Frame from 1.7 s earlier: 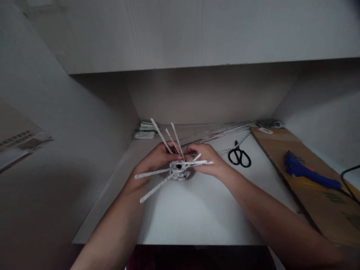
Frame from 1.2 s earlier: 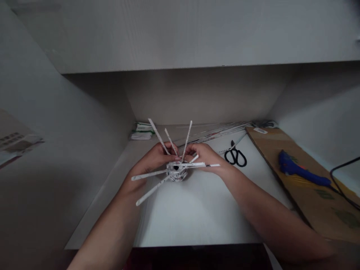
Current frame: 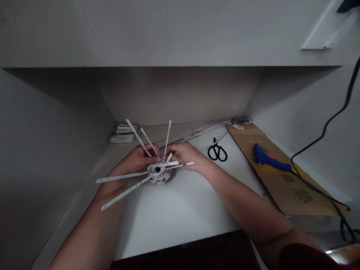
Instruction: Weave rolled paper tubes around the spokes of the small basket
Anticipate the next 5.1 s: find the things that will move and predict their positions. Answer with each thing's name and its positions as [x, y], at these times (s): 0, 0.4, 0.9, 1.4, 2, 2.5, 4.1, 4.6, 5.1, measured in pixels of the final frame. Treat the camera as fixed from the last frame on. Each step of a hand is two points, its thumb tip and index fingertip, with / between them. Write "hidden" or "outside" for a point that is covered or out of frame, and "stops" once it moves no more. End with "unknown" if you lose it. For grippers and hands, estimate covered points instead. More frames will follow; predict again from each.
small woven paper basket with spokes: [159, 173] [159, 173] [160, 173] [161, 168] [157, 168] [162, 170] [172, 175] [170, 177] [170, 179]
left hand: [162, 160]/[159, 158] [162, 160]/[159, 157] [164, 160]/[160, 157] [160, 154]/[157, 150] [158, 154]/[153, 151] [168, 155]/[162, 153] [174, 161]/[175, 159] [175, 160]/[171, 161] [175, 164]/[174, 162]
right hand: [167, 158]/[165, 157] [167, 159]/[169, 162] [168, 156]/[166, 160] [176, 138]/[178, 142] [178, 148]/[181, 153] [165, 155]/[170, 155] [180, 145]/[180, 154] [172, 155]/[177, 157] [173, 151]/[177, 152]

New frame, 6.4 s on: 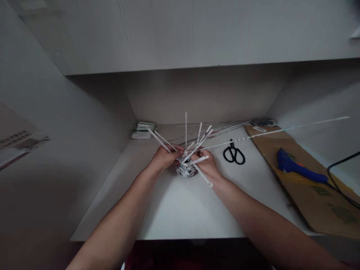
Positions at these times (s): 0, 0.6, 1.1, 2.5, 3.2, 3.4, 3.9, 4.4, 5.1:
left hand: [187, 153]/[186, 151] [186, 150]/[186, 152] [185, 147]/[185, 150] [192, 152]/[187, 151] [188, 148]/[185, 150] [190, 150]/[186, 151] [183, 148]/[180, 147] [190, 159]/[191, 150] [187, 159]/[187, 157]
right hand: [187, 152]/[192, 152] [186, 152]/[188, 155] [188, 154]/[193, 155] [189, 156]/[192, 155] [192, 153]/[193, 155] [192, 154]/[192, 156] [190, 152]/[193, 154] [188, 154]/[191, 154] [184, 157]/[185, 157]

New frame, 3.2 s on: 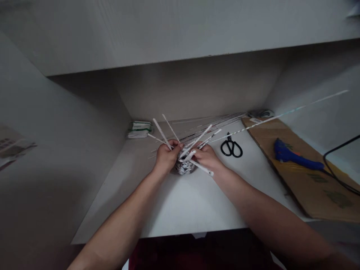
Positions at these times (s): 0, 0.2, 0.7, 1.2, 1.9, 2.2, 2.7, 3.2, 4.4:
small woven paper basket with spokes: [186, 164] [185, 166] [183, 161] [185, 167] [182, 168] [182, 170] [181, 170] [178, 166] [179, 167]
left hand: [184, 145]/[181, 147] [186, 147]/[183, 148] [180, 145]/[177, 144] [186, 156]/[188, 147] [184, 156]/[184, 154] [178, 155]/[181, 151] [183, 155]/[182, 154] [182, 151]/[178, 149] [183, 152]/[182, 150]
right hand: [188, 150]/[190, 151] [189, 151]/[189, 153] [186, 149]/[190, 151] [185, 150]/[188, 151] [180, 154]/[182, 154] [180, 160]/[182, 157] [181, 159]/[183, 158] [183, 152]/[183, 153] [184, 154]/[184, 152]

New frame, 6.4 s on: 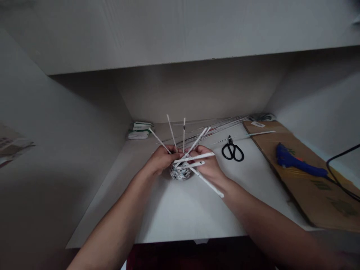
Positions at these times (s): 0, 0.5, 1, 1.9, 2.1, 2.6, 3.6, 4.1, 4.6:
small woven paper basket with spokes: [181, 170] [180, 167] [180, 168] [178, 172] [179, 173] [179, 173] [169, 165] [166, 171] [164, 165]
left hand: [187, 156]/[181, 155] [182, 151]/[179, 150] [181, 154]/[181, 150] [181, 152]/[181, 151] [180, 155]/[181, 154] [181, 155]/[179, 155] [167, 150]/[167, 148] [167, 154]/[167, 154] [162, 149]/[161, 148]
right hand: [187, 151]/[189, 153] [186, 154]/[190, 150] [186, 153]/[184, 153] [186, 149]/[188, 153] [187, 150]/[188, 152] [185, 155]/[186, 155] [172, 211]/[154, 198] unknown

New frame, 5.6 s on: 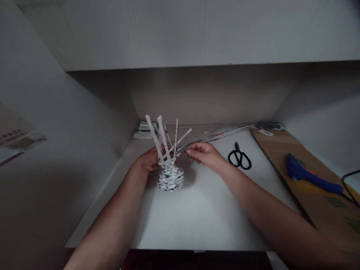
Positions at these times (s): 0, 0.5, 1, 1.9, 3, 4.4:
small woven paper basket with spokes: [170, 176] [178, 178] [178, 180] [168, 171] [174, 179] [181, 189]
blue hot glue gun: [306, 175] [306, 175] [306, 175] [306, 175] [297, 178] [222, 186]
left hand: [176, 156]/[176, 156] [181, 158]/[180, 156] [178, 158]/[179, 155] [164, 151]/[165, 148] [175, 159]/[176, 155] [187, 169]/[186, 164]
right hand: [186, 152]/[186, 152] [182, 157]/[180, 153] [185, 160]/[180, 156] [197, 157]/[197, 159] [294, 188]/[294, 179] [223, 201]/[226, 202]

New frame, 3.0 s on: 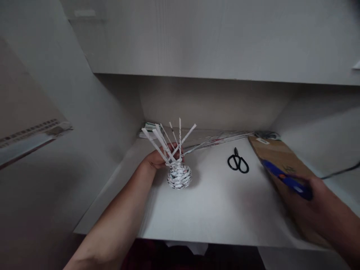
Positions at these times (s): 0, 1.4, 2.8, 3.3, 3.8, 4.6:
small woven paper basket with spokes: [179, 175] [185, 184] [182, 173] [174, 163] [167, 159] [169, 162]
blue hot glue gun: [287, 180] [223, 181] [286, 170] [289, 172] stops
left hand: [181, 156]/[181, 154] [191, 167]/[189, 163] [184, 155]/[182, 153] [173, 142]/[171, 143] [162, 140]/[161, 140] [168, 141]/[167, 144]
right hand: [284, 189]/[284, 180] [222, 195]/[225, 197] [286, 176]/[288, 168] [221, 170]/[217, 165] [186, 150]/[184, 149] [203, 155]/[202, 156]

